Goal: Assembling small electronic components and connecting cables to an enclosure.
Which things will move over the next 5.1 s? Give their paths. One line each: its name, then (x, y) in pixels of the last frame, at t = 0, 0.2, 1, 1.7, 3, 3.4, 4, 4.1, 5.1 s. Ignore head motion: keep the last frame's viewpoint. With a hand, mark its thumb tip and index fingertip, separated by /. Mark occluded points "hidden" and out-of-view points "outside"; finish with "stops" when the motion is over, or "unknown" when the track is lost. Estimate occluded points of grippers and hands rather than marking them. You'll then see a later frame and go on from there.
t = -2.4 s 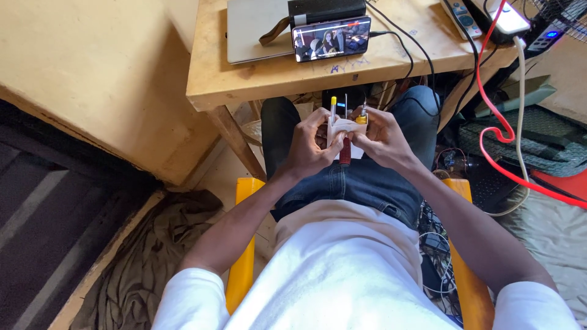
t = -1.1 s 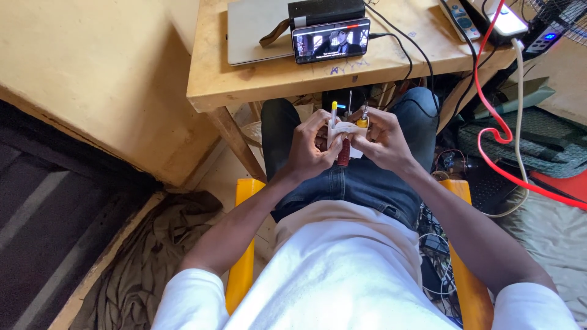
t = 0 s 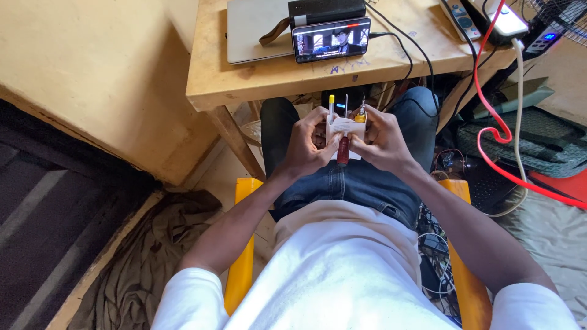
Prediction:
small white box holding screwdrivers and a pen: (346, 129) (346, 130) (347, 131) (347, 131) (351, 137) stops
left hand: (338, 131)/(337, 122) (338, 135)/(339, 124) (339, 137)/(340, 125) (339, 138)/(339, 127) (342, 131)/(344, 114) (344, 138)/(349, 115) (350, 176)/(353, 116) (351, 175)/(354, 116) (353, 172)/(355, 118)
right hand: (349, 137)/(348, 120) (348, 137)/(347, 124) (347, 135)/(346, 124) (344, 133)/(340, 123) (361, 123)/(349, 119) (368, 120)/(354, 115) (363, 119)/(353, 121) (365, 117)/(353, 121) (360, 116)/(349, 121)

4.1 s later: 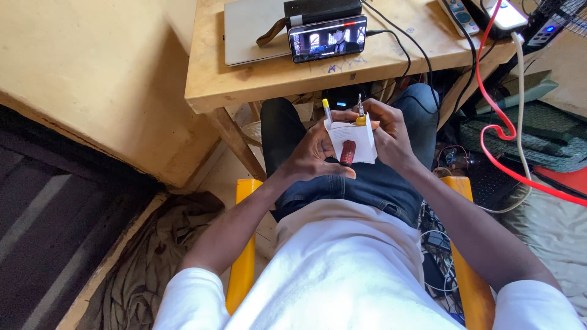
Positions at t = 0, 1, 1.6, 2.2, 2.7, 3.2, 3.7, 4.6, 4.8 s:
small white box holding screwdrivers and a pen: (351, 140) (350, 139) (350, 141) (350, 142) (349, 143) (346, 143) (346, 140) (343, 123) (346, 117)
left hand: (351, 175)/(353, 116) (352, 171)/(355, 117) (353, 171)/(354, 117) (352, 172)/(356, 120) (346, 172)/(353, 121) (338, 172)/(349, 119) (346, 165)/(350, 114) (356, 149)/(344, 100) (354, 144)/(343, 105)
right hand: (364, 116)/(352, 120) (359, 116)/(349, 120) (362, 125)/(347, 117) (359, 119)/(344, 117) (362, 119)/(351, 117) (359, 143)/(343, 128) (353, 131)/(344, 124) (347, 142)/(350, 112) (352, 135)/(355, 105)

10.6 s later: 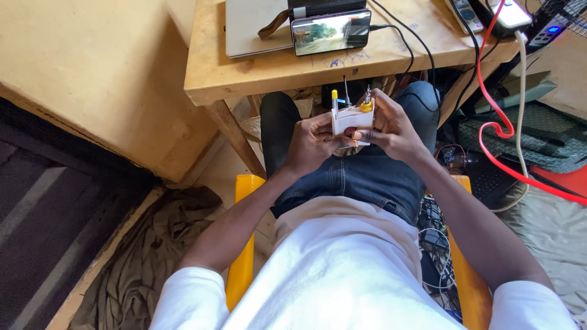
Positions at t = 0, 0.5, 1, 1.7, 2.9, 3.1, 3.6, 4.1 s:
left hand: (359, 141)/(352, 115) (357, 142)/(351, 111) (358, 139)/(352, 111) (355, 139)/(342, 115) (353, 137)/(343, 119) (353, 135)/(340, 119) (351, 132)/(341, 116) (353, 137)/(344, 120)

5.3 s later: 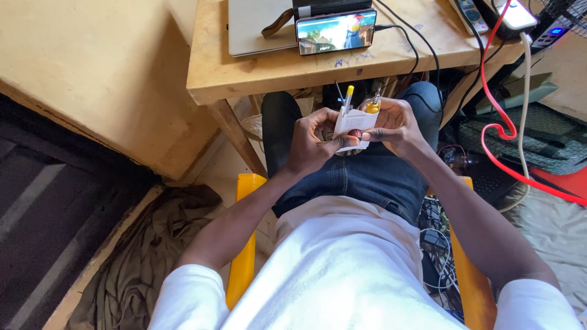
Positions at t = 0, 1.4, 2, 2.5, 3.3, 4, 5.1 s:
left hand: (360, 138)/(349, 124) (356, 136)/(346, 122) (357, 135)/(345, 121) (355, 134)/(344, 120) (357, 136)/(344, 122) (356, 137)/(345, 122) (349, 132)/(345, 106)

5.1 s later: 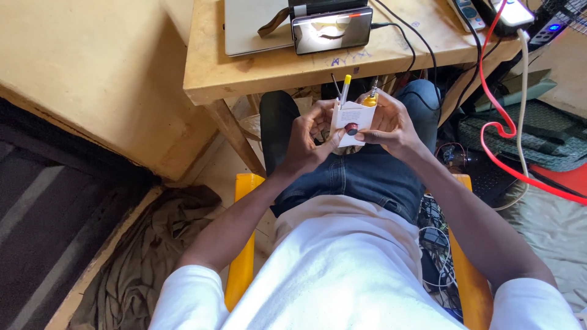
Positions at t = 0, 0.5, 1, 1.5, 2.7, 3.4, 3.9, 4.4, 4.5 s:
left hand: (346, 130)/(343, 104) (344, 130)/(346, 115) (344, 131)/(345, 115) (341, 133)/(346, 117) stops

